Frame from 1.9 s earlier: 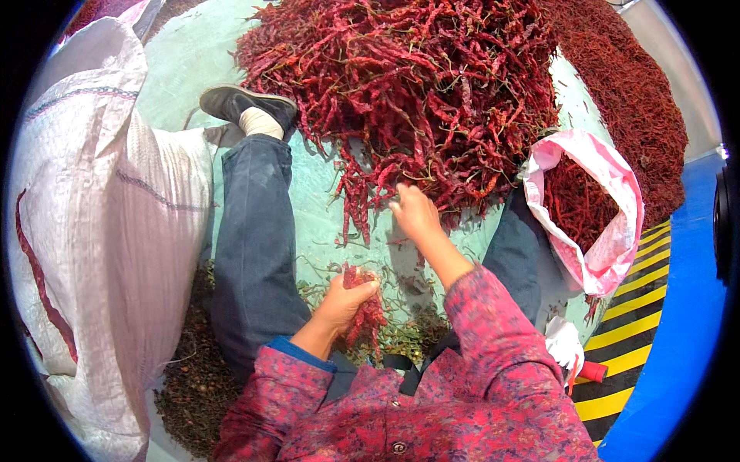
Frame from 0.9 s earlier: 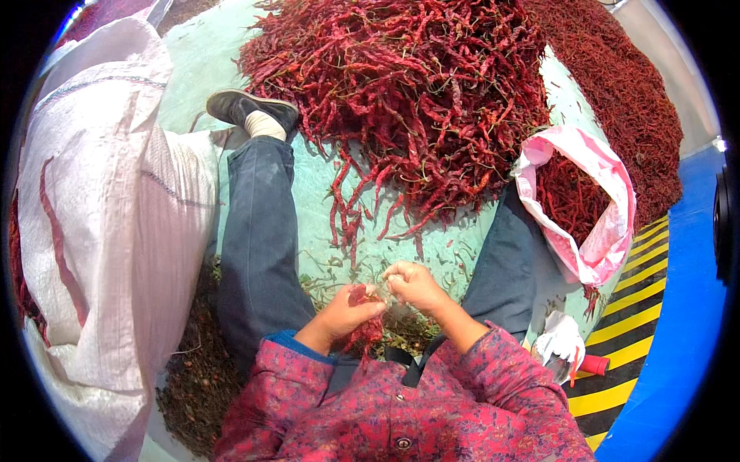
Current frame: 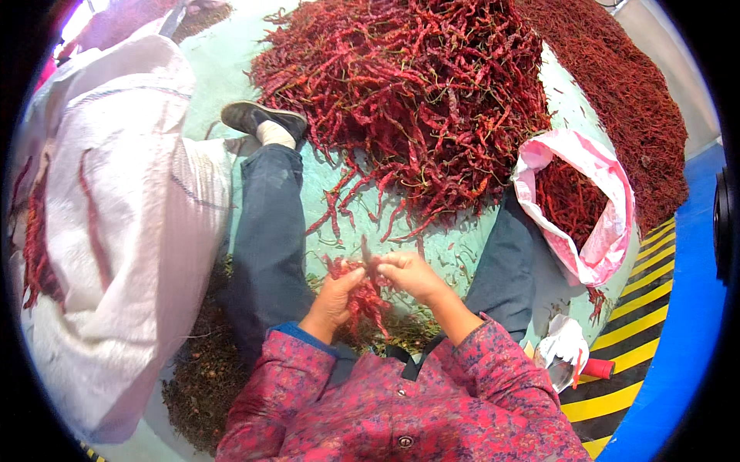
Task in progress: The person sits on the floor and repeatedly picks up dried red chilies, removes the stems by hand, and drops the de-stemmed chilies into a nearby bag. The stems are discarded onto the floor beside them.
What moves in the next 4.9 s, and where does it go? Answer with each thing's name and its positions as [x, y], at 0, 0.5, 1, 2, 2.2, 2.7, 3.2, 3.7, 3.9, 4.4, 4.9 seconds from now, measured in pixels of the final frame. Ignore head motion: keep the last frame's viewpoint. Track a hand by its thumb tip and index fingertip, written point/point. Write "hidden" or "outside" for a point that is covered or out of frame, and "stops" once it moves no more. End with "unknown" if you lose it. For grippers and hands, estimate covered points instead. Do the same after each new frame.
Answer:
bunch of dried red chilies: [362, 297] [372, 304] [385, 326] [360, 301] [373, 308] hidden hidden hidden hidden hidden hidden
left hand: [362, 271]/[370, 259] [378, 273]/[377, 264] [405, 295]/[401, 289] [325, 253]/[349, 249] [335, 259]/[363, 253] unknown
right hand: [379, 268]/[372, 268] [391, 270]/[392, 263] [412, 279]/[414, 284] [455, 299]/[446, 291] [449, 301]/[434, 303] [447, 277]/[438, 282] [437, 278]/[430, 282] [424, 277]/[416, 279] [409, 275]/[401, 278] [404, 273]/[399, 274] [405, 276]/[401, 283]

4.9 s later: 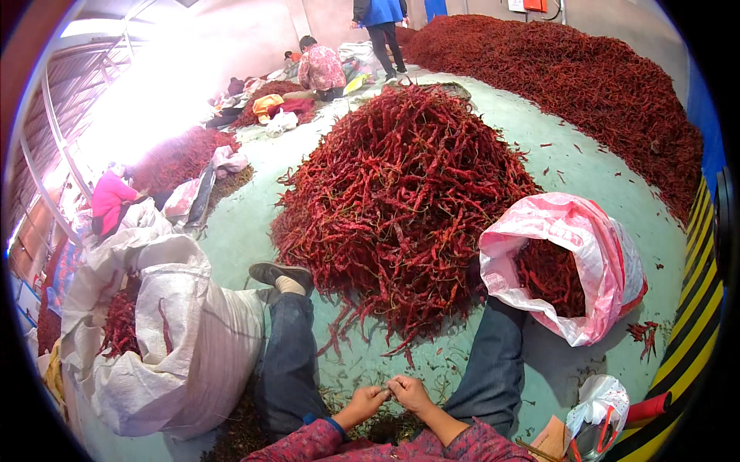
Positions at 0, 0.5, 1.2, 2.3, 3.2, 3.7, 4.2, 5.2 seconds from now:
dried red chili: hidden hidden [358, 331] [392, 382] [400, 366] hidden hidden [390, 405]
left hand: [388, 394]/[384, 401] [369, 366]/[362, 367] [366, 342]/[358, 346] [399, 403]/[396, 405] [373, 400]/[377, 405] [381, 388]/[377, 395] [382, 409]/[376, 409] [388, 384]/[390, 379]
right hand: [389, 382]/[389, 389] [393, 381]/[400, 369] [395, 381]/[392, 378] [393, 382]/[394, 390] [393, 377]/[392, 383] [386, 386]/[387, 388] [385, 396]/[388, 401] [395, 378]/[388, 380]

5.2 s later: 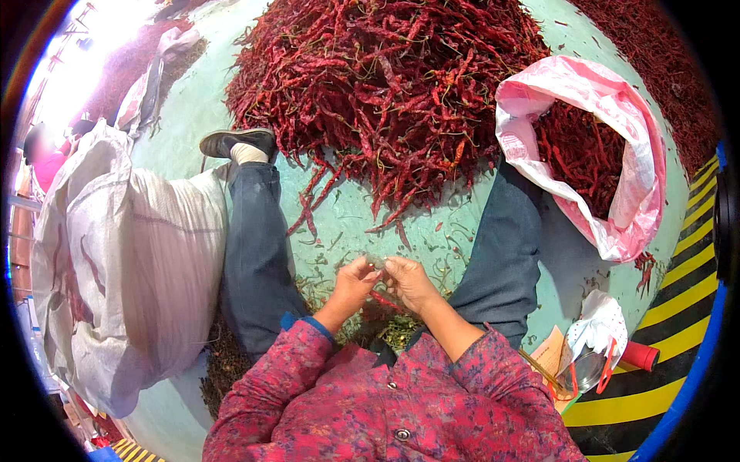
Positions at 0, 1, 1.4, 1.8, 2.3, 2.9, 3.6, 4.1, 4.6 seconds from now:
dried red chili: [308, 215] [306, 211] [378, 297] [385, 315] [337, 269] [356, 285] [380, 304] hidden hidden
dried red chili: hidden [326, 190] [326, 190] [326, 190] [326, 190] [359, 239] [409, 240] hidden hidden
left hand: [379, 271]/[381, 264] [316, 238]/[316, 231] [376, 268]/[369, 266] [394, 280]/[391, 288] [347, 226]/[344, 230] [358, 246]/[352, 243] [386, 263]/[382, 266] [397, 270]/[388, 269] [383, 271]/[371, 271]
right hand: [388, 263]/[379, 265] [503, 217]/[474, 216] [392, 271]/[388, 261] [401, 268]/[399, 269] [409, 254]/[410, 245] [390, 265]/[388, 261] [399, 256]/[397, 259] [396, 284]/[399, 278] [387, 286]/[389, 289]

